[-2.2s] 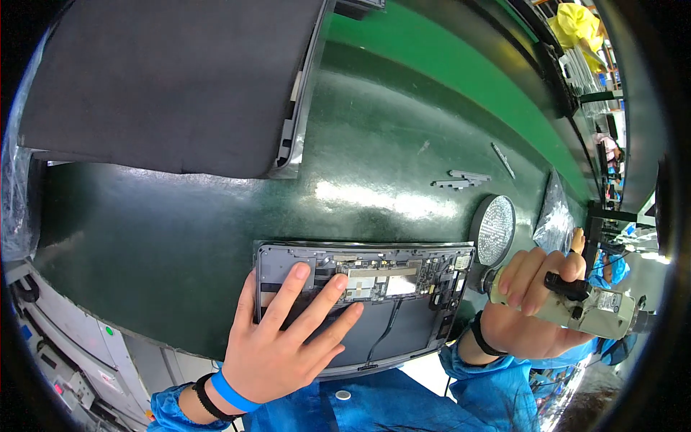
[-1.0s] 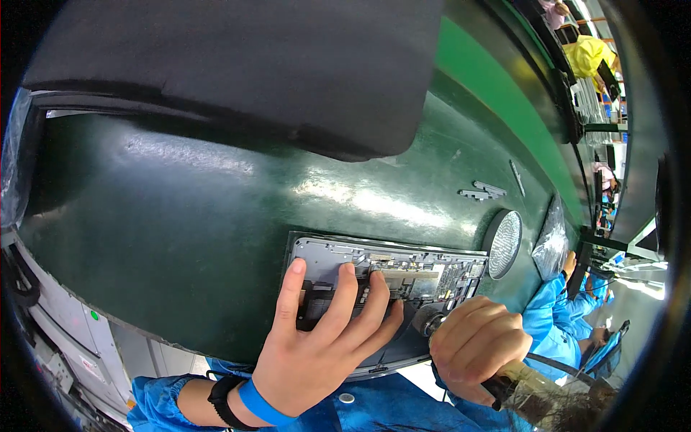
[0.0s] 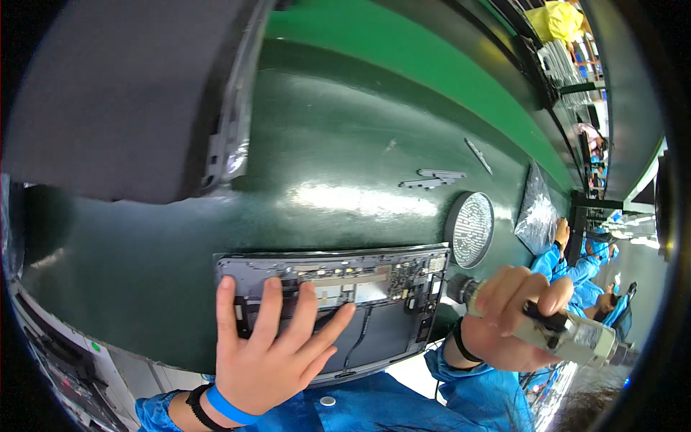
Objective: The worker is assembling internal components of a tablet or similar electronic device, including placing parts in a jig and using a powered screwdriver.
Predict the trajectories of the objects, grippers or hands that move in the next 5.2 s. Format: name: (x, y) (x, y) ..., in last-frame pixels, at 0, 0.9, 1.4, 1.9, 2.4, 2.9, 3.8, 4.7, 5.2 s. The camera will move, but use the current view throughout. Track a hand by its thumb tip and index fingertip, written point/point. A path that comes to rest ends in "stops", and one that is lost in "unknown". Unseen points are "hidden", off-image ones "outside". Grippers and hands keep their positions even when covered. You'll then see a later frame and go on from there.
cream electric screwdriver: (545, 324) (516, 323) (516, 320) (545, 310) (542, 312) (486, 297) (491, 300) hidden hidden
open tablet chassis: (335, 311) (331, 311) (331, 312) (330, 312) (330, 311) (331, 306) (412, 135) (432, 41) (432, 41)
black foam sheet: (124, 103) (124, 103) (124, 103) (124, 103) (124, 103) (124, 103) (124, 103) (139, 6) (144, 391)
right hand: (573, 339)/(545, 312) (516, 343)/(491, 320) (470, 318)/(481, 316) (574, 310)/(539, 298) (581, 315)/(555, 288) (515, 285)/(496, 278) (534, 162)/(520, 157) outside (325, 400)/(316, 290)

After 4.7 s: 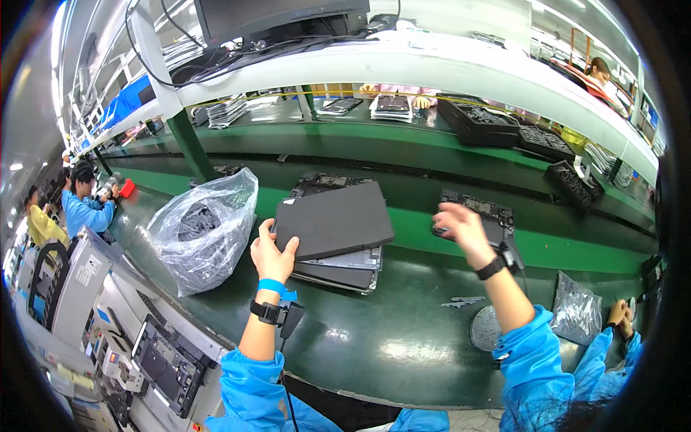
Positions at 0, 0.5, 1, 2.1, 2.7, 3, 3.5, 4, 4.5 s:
black foam sheet: (335, 219) (316, 330) (266, 369) hidden hidden hidden hidden hidden hidden
open tablet chassis: (170, 365) (170, 365) (170, 365) (173, 363) (181, 359) (189, 359) (182, 359) (168, 350) (275, 366)
left hand: (295, 243)/(272, 221) (277, 341)/(251, 324) (260, 391)/(253, 385) (223, 403)/(200, 390) (226, 405)/(204, 393) (227, 424)/(206, 415) outside outside outside
right hand: (444, 214)/(446, 205) (382, 352)/(389, 310) (258, 372)/(267, 382) (174, 331)/(179, 326) (176, 325)/(181, 324) (178, 329)/(182, 327) (163, 327)/(169, 327) (176, 341)/(170, 337) (318, 367)/(310, 348)

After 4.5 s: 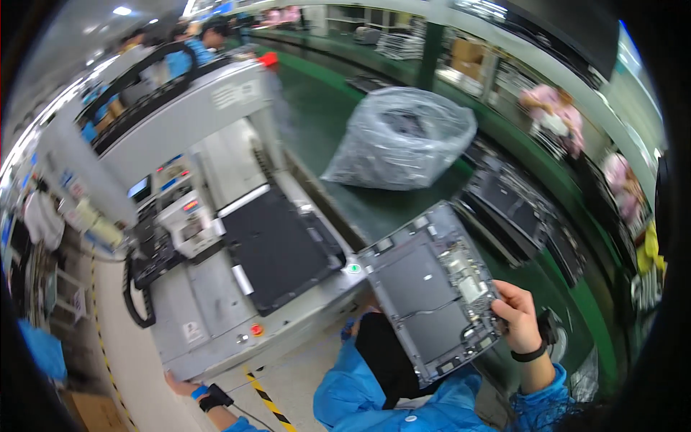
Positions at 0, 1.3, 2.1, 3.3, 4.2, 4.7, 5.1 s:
open tablet chassis: (434, 294) (453, 291) stops
open tablet chassis: (510, 203) (488, 235) (343, 301) (273, 246) stops
left hand: (167, 374)/(165, 368) (479, 256)/(475, 245) (330, 324)/(311, 294) (292, 323)/(288, 305) (304, 318)/(300, 302) stops
right hand: (495, 305)/(485, 287) (490, 280)/(494, 272) (305, 235)/(306, 232) (255, 194)/(253, 195) (264, 205)/(258, 197) (281, 211)/(272, 199) (245, 230)/(232, 218)

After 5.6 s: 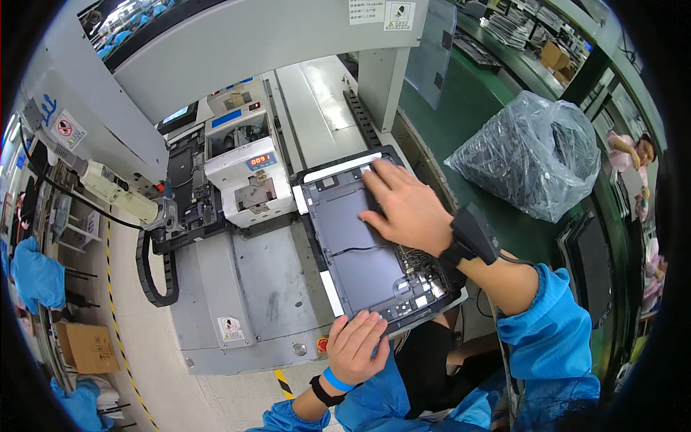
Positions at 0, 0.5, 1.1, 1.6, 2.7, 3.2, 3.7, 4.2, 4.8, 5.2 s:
cream electric screwdriver: hidden hidden hidden hidden outside outside outside outside (579, 418) (587, 404)
open tablet chassis: (526, 324) (526, 324) (526, 324) (526, 324) (514, 323) (528, 383) stops
left hand: (380, 338)/(383, 324) (384, 332)/(385, 320) (241, 326)/(210, 304) (235, 291)/(207, 252) (500, 301)/(509, 269) (505, 384)/(518, 353) (520, 316)/(520, 310) (518, 329)/(521, 322) (550, 423)/(542, 420) (546, 410)/(546, 405)
right hand: (368, 212)/(371, 171) (389, 207)/(386, 170) (437, 325)/(460, 295) (439, 320)/(451, 296) (521, 399)/(531, 377) outside/(528, 421) outside unknown

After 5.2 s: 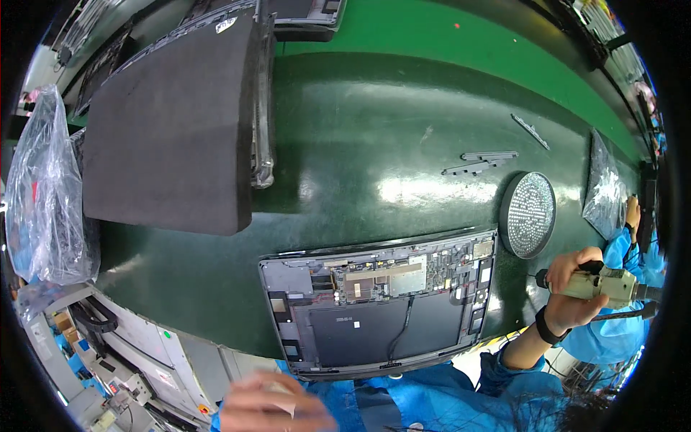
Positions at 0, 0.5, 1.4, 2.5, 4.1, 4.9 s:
open tablet chassis: (380, 303) (393, 298) (396, 299) (373, 291) (477, 26) hidden
open tablet chassis: hidden hidden hidden hidden (188, 427) (185, 411)
left hand: outside/(312, 431) (313, 335)/(301, 304) (323, 329)/(312, 286) (285, 365)/(291, 358) (190, 425)/(178, 429) (180, 406)/(163, 404)
right hand: (606, 304)/(582, 258) (604, 298)/(583, 253) (603, 291)/(583, 250) (579, 279)/(563, 277) (530, 38)/(540, 35) outside

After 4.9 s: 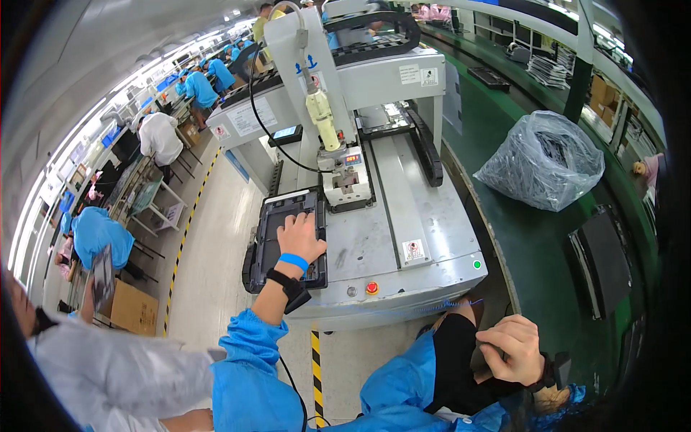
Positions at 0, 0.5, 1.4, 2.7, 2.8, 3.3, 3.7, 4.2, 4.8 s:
open tablet chassis: (289, 240) (288, 237) (332, 262) (500, 351) (500, 354) (496, 362) (499, 362) (536, 342) (571, 342)
black foam sheet: (605, 259) (605, 259) (605, 259) (601, 258) (600, 258) (597, 259) (599, 292) (547, 387) (579, 388)
left hand: (318, 242)/(312, 218) (319, 240)/(317, 233) (311, 312)/(328, 299) (471, 372)/(486, 346) (470, 376)/(485, 351) (464, 381)/(480, 356) (466, 380)/(483, 352) (514, 342)/(520, 324) (556, 333)/(555, 314)
right hand: (484, 347)/(482, 338) (497, 340)/(497, 333) (460, 359)/(456, 339) (611, 295)/(616, 304) (613, 297)/(622, 302) (607, 292)/(627, 273) (621, 331)/(624, 321) (562, 404)/(573, 397) (556, 412)/(570, 386)

